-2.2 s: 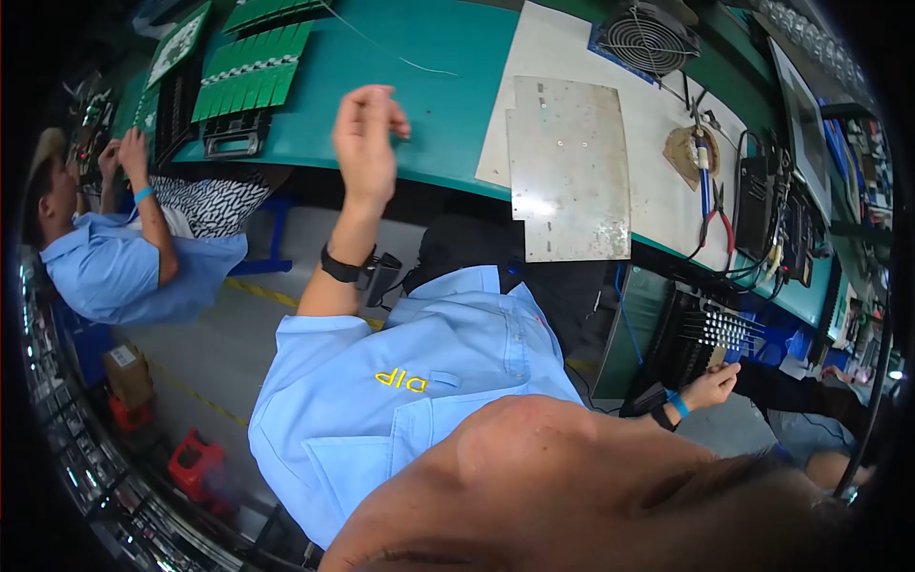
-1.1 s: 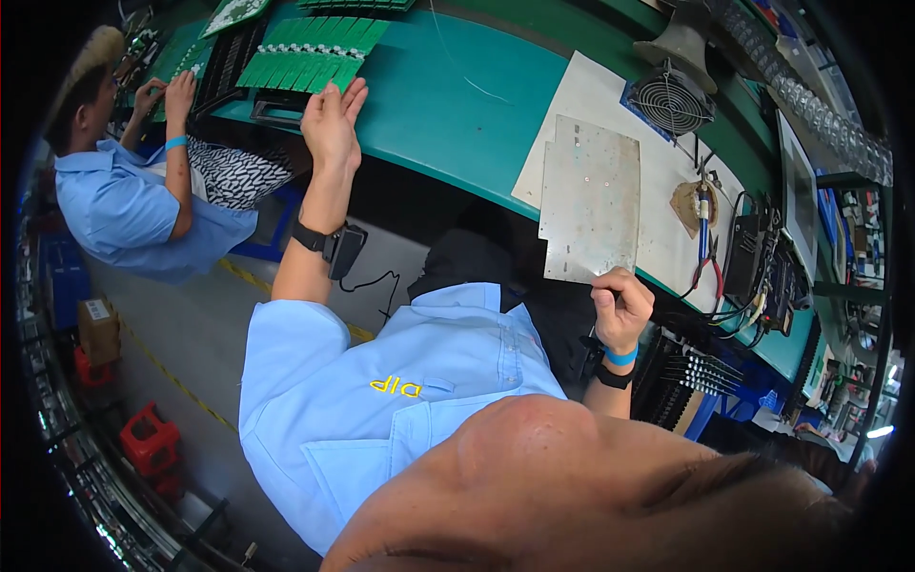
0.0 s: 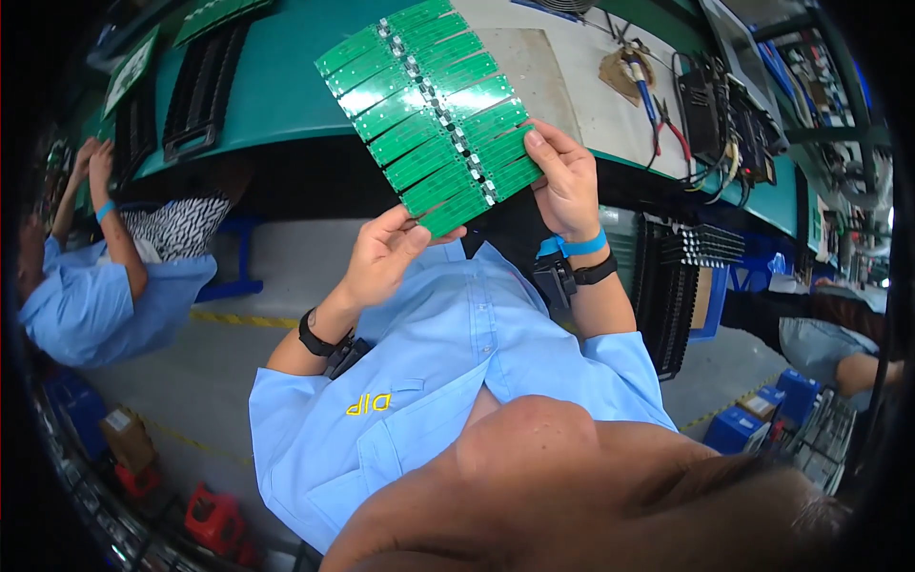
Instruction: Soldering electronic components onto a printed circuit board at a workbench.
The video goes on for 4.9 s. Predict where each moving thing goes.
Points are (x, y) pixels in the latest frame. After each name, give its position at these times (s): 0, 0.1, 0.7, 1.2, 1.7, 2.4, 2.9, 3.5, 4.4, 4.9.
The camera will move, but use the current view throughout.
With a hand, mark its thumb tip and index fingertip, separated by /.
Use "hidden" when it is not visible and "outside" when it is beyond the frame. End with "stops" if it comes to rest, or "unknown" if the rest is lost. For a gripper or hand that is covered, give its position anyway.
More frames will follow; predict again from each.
green circuit board panel: (429, 107) (455, 108) (412, 127) (392, 136) (435, 107) (451, 127) (466, 168) (471, 193) (502, 93) (521, 35)
notched gray metal plate: (535, 79) (535, 79) (535, 79) (530, 87) (550, 68) (479, 78) (477, 78) (470, 73) (486, 60) outside
left hand: (416, 219)/(441, 199) (384, 198)/(444, 174) (345, 132)/(427, 103) (329, 128)/(400, 98) (361, 94)/(422, 70) (412, 64)/(488, 55) (420, 66)/(497, 62) (431, 88)/(500, 82) (398, 97)/(457, 87) outside
right hand: (532, 136)/(512, 120) (552, 136)/(533, 119) (511, 161)/(493, 146) (539, 184)/(543, 142) (575, 159)/(576, 123) (546, 170)/(518, 142) (543, 177)/(506, 147) (535, 198)/(491, 158) (514, 165)/(480, 130) (518, 107)/(534, 67)

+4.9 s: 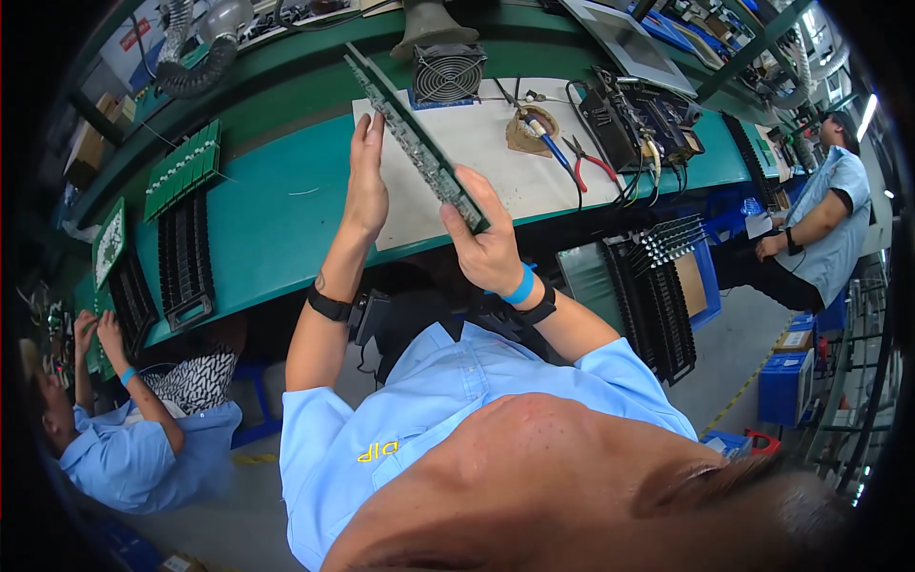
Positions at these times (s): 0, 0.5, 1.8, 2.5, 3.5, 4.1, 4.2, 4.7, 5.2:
green circuit board panel: (417, 150) (468, 178) (456, 200) (446, 188) (457, 199) stops
blue-handled soldering iron: (545, 137) (545, 137) (545, 137) (545, 137) (550, 143) (525, 187) (524, 197) (550, 195) (540, 223)
thin solder wire: (250, 186) (250, 186) (250, 186) (250, 186) (255, 224) (413, 237) (414, 229) (390, 252) (287, 256)
left hand: (363, 133)/(371, 119) (459, 161)/(409, 135) (448, 190)/(411, 155) (412, 207)/(381, 173) (337, 202)/(331, 205) (471, 252)/(469, 249) (484, 252)/(484, 247) (460, 273)/(459, 266) (438, 231)/(438, 224)
right hand: (436, 217)/(435, 179) (482, 203)/(478, 177) (474, 266)/(463, 266) (474, 261)/(464, 263) (570, 165)/(554, 154) (506, 244)/(521, 207) (498, 251)/(517, 211) (537, 243)/(551, 215) (550, 264)/(551, 241)

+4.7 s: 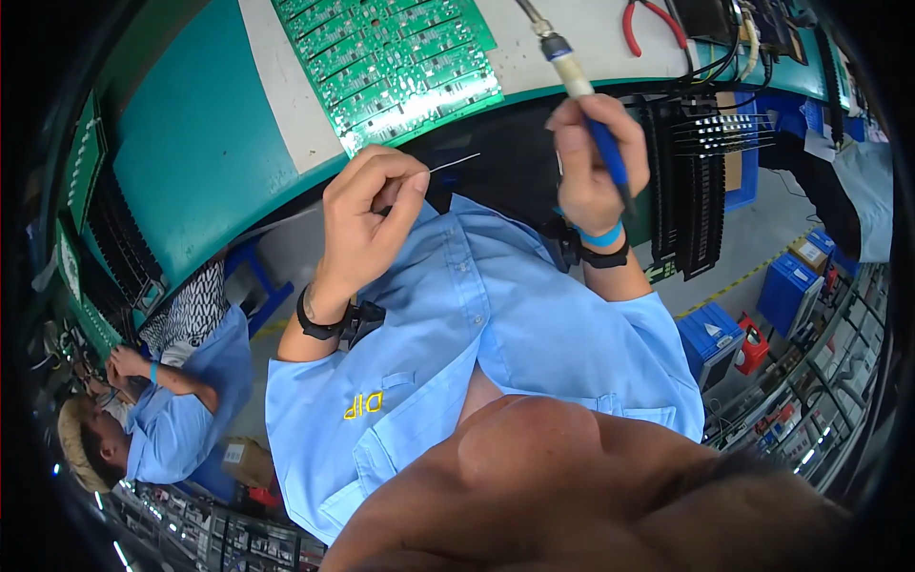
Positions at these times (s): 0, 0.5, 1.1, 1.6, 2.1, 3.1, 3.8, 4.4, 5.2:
blue-handled soldering iron: (576, 86) (550, 161) (532, 185) (518, 176) (512, 172) (507, 173) (518, 180) (505, 171) (508, 161)
thin solder wire: (293, 216) (165, 367) (221, 142) (209, 154) (209, 159) (210, 153) (209, 164) (210, 160) (202, 172)
left hand: (421, 179)/(419, 170) (377, 125)/(376, 116) (390, 130)/(383, 131) (387, 129)/(380, 129) (385, 130)/(379, 130) (397, 130)/(391, 130) (400, 133)/(405, 120) (403, 133)/(403, 126) (378, 111)/(372, 105)
right hand: (545, 136)/(573, 98) (561, 191)/(567, 154) (537, 198)/(539, 174) (521, 192)/(523, 167) (516, 188)/(519, 163) (514, 191)/(516, 167) (525, 193)/(528, 169) (519, 189)/(520, 164) (523, 181)/(528, 152)

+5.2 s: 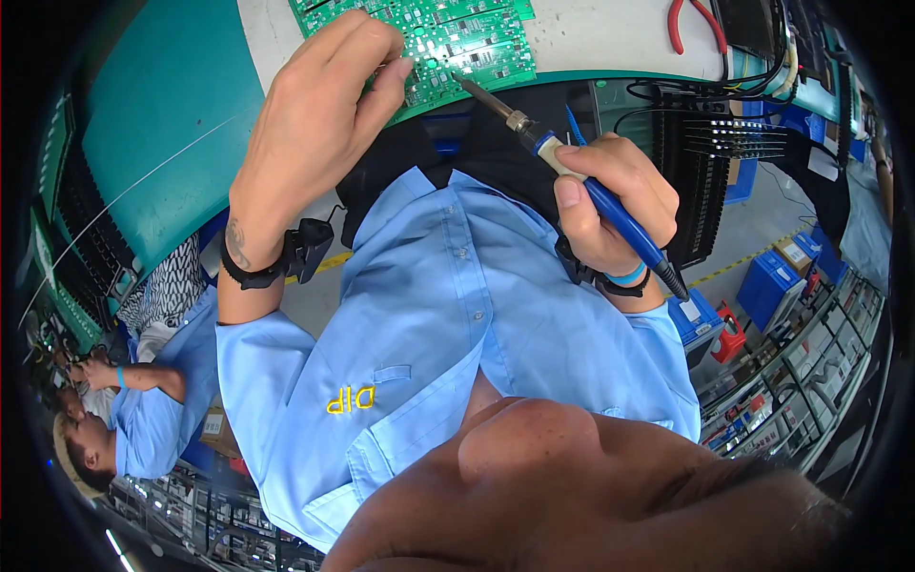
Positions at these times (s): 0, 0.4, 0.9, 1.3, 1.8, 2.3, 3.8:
blue-handled soldering iron: (566, 164) (555, 157) (546, 153) (544, 156) (547, 158) (561, 158) (664, 54)
thin solder wire: (164, 160) (164, 138) (165, 158) (169, 122) (170, 121) (169, 141) (155, 145)
left hand: (388, 76)/(382, 69) (406, 82)/(401, 77) (404, 87)/(405, 77) (412, 86)/(411, 81) (419, 90)/(420, 78) (418, 88)/(419, 78) (405, 60)/(390, 52)
right hand: (559, 178)/(568, 146) (547, 168)/(555, 142) (537, 167)/(543, 140) (534, 169)/(542, 143) (537, 171)/(544, 143) (548, 167)/(557, 141) (650, 60)/(655, 29)

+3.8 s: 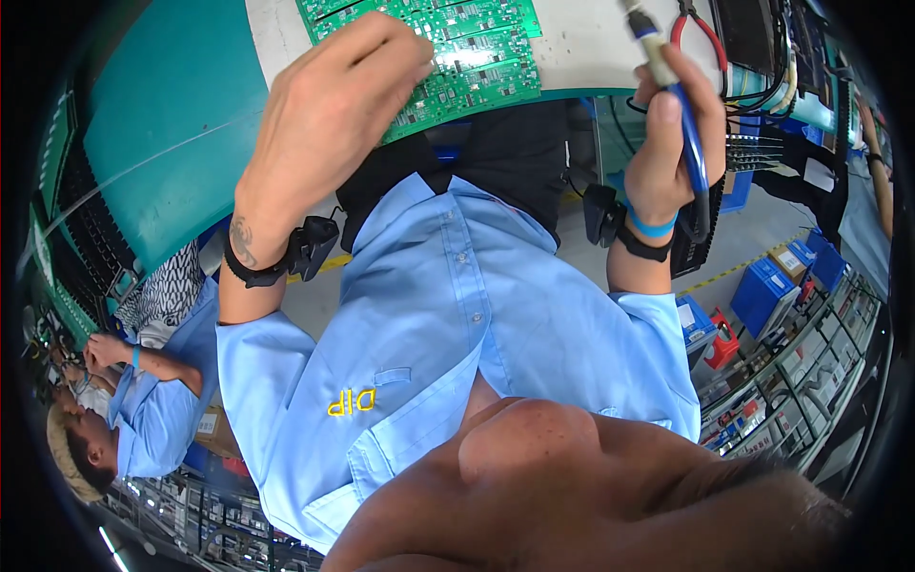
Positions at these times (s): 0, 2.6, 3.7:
blue-handled soldering iron: (666, 79) (545, 162) (557, 171)
thin solder wire: (164, 150) (173, 169) (174, 180)
left hand: (414, 75)/(400, 67) (424, 80)/(429, 67) (429, 86)/(433, 69)
right hand: (652, 85)/(660, 53) (547, 176)/(545, 145) (564, 189)/(562, 153)

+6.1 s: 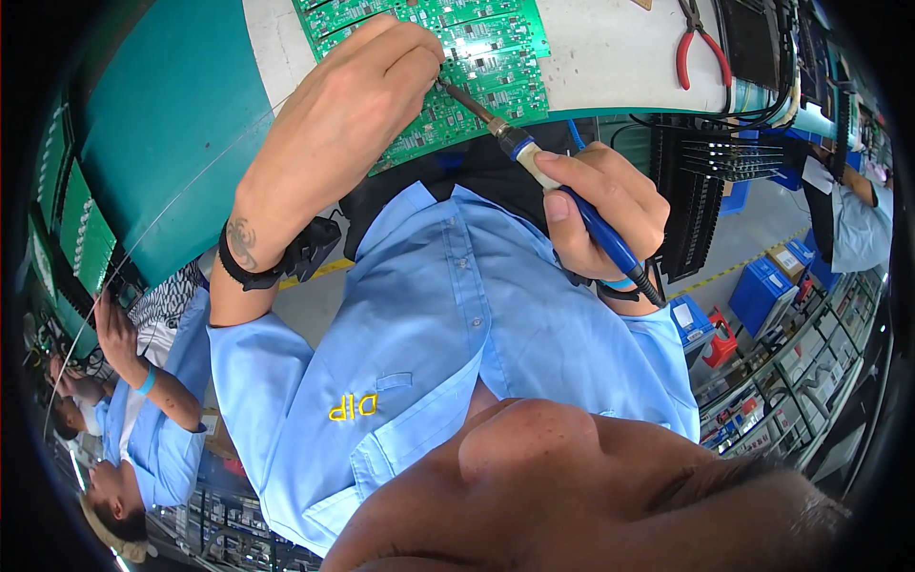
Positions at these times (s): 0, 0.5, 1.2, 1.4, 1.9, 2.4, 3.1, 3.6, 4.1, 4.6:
blue-handled soldering iron: (545, 170) (553, 167) (678, 69) (630, 107) (566, 150) (554, 145) stops
thin solder wire: (174, 200) (188, 208) (166, 113) (174, 138) (176, 127) (171, 133) (130, 162) (171, 134) (159, 136) (159, 140)
left hand: (421, 91)/(428, 75) (428, 92)/(439, 79) (390, 52)/(385, 38) (403, 52)/(400, 36) (423, 67)/(422, 60) (422, 65)/(423, 55) (431, 72)/(439, 56) (436, 68)/(444, 52) (424, 66)/(435, 49) (424, 65)/(435, 48)
right hand: (550, 184)/(545, 153) (555, 179)/(547, 149) (668, 87)/(677, 53) (645, 133)/(648, 90) (578, 164)/(569, 132) (556, 160)/(553, 128) (555, 164)/(551, 132) (561, 164)/(556, 131) (563, 163)/(557, 128) (559, 157)/(553, 123)

